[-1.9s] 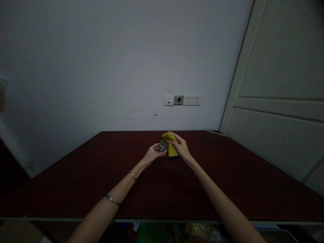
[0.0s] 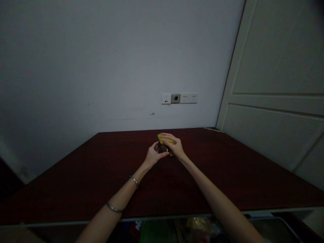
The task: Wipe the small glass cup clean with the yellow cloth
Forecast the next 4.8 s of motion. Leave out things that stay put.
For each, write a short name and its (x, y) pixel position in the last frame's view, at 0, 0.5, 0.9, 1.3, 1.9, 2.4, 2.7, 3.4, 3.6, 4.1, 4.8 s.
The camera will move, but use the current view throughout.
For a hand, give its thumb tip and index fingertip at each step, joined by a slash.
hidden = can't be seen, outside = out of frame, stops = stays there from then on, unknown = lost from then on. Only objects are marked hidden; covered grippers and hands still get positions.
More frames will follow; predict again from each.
left hand: (168, 153)/(163, 142) (169, 156)/(164, 141) (169, 155)/(163, 141) (168, 154)/(163, 140) (166, 150)/(163, 141) (168, 153)/(164, 142) (166, 147)/(165, 144) (172, 159)/(166, 143) (171, 157)/(165, 143) stops
right hand: (163, 141)/(161, 137) (165, 138)/(162, 136) (164, 142)/(161, 139) (168, 137)/(165, 135) (169, 136)/(165, 134) (168, 137)/(165, 135) (166, 139)/(163, 136) (170, 137)/(167, 138) (169, 137)/(166, 136) (166, 141)/(163, 137) (166, 140)/(164, 136)

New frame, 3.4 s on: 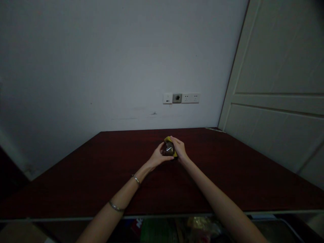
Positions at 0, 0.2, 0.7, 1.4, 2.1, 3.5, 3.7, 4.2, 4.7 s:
left hand: (174, 158)/(168, 143) (173, 156)/(167, 143) (171, 153)/(166, 141) (171, 156)/(164, 139) (170, 151)/(167, 141) stops
right hand: (171, 137)/(168, 137) (171, 136)/(167, 136) (167, 141)/(165, 137) (167, 139)/(166, 136) (168, 139)/(166, 136) (164, 142)/(164, 139) (164, 143)/(163, 140) (169, 138)/(166, 134) (169, 139)/(166, 135)

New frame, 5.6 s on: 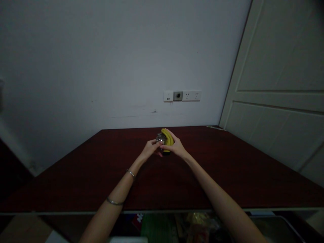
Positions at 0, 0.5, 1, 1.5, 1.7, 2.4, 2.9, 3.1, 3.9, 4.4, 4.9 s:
small glass cup: (160, 140) (163, 140) (160, 142) (158, 144) (159, 145) (160, 144) (157, 144) (161, 145) (162, 146) (161, 143) (160, 142)
left hand: (163, 142)/(163, 144) (160, 144)/(158, 136) (166, 152)/(163, 139) (167, 152)/(163, 138) (166, 152)/(161, 137) (167, 153)/(161, 136) (167, 152)/(160, 135) (167, 154)/(161, 135) (168, 155)/(162, 136) (167, 152)/(162, 138) (166, 149)/(163, 138)
right hand: (162, 147)/(165, 128) (165, 142)/(166, 131) (163, 144)/(163, 133) (164, 143)/(161, 136) (164, 141)/(161, 136) (166, 138)/(164, 133) (163, 143)/(161, 137) (165, 139)/(164, 134) stops

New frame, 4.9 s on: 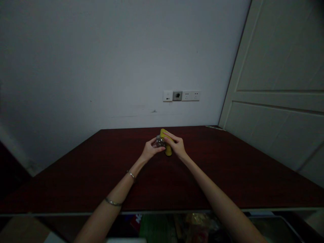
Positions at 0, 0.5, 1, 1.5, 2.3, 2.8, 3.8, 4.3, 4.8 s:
right hand: (166, 138)/(164, 133) (162, 144)/(159, 139) (160, 148)/(156, 144) (167, 136)/(165, 133) (161, 145)/(163, 131) (161, 144)/(161, 133) (163, 143)/(161, 138) stops

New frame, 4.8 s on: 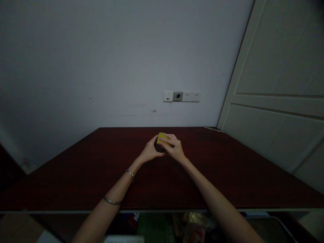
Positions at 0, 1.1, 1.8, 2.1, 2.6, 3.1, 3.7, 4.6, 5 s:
small glass cup: (158, 146) (159, 143) (157, 145) (162, 147) (165, 148) (158, 140) (159, 139) (158, 142) (160, 144)
yellow cloth: (163, 139) (167, 143) (163, 140) (167, 142) (169, 142) (165, 140) (166, 141) stops
left hand: (166, 154)/(163, 136) (166, 149)/(162, 139) (165, 152)/(162, 141) (167, 154)/(164, 140) (169, 157)/(165, 138) (162, 142)/(161, 139) (160, 144)/(158, 137) (165, 150)/(159, 137) (166, 151)/(160, 136)
right hand: (162, 144)/(159, 139) (165, 139)/(163, 134) (161, 145)/(158, 141) (163, 141)/(161, 137) (166, 136)/(164, 134) (162, 146)/(162, 129) (161, 144)/(163, 131) (164, 139)/(162, 135) (166, 137)/(164, 135)

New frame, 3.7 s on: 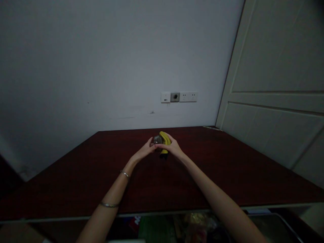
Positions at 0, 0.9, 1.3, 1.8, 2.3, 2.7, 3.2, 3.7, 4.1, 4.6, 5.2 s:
small glass cup: (157, 140) (157, 143) (159, 145) (160, 146) (162, 148) (158, 147) (159, 147) (158, 146) (158, 144) (158, 144) (157, 141)
left hand: (159, 144)/(157, 138) (164, 151)/(158, 138) (165, 152)/(158, 137) (166, 153)/(159, 138) (167, 156)/(163, 138) (166, 153)/(162, 140) (166, 153)/(162, 140) (165, 151)/(161, 140) (165, 149)/(159, 139) (165, 149)/(160, 138) (161, 143)/(160, 140)
right hand: (159, 145)/(161, 132) (163, 139)/(160, 136) (164, 138)/(162, 136) (163, 139)/(161, 135) (163, 139)/(161, 137) (161, 141)/(160, 138) (161, 141)/(159, 138) (162, 140)/(160, 136) (163, 141)/(161, 136) (163, 140)/(161, 136) (163, 146)/(161, 132)

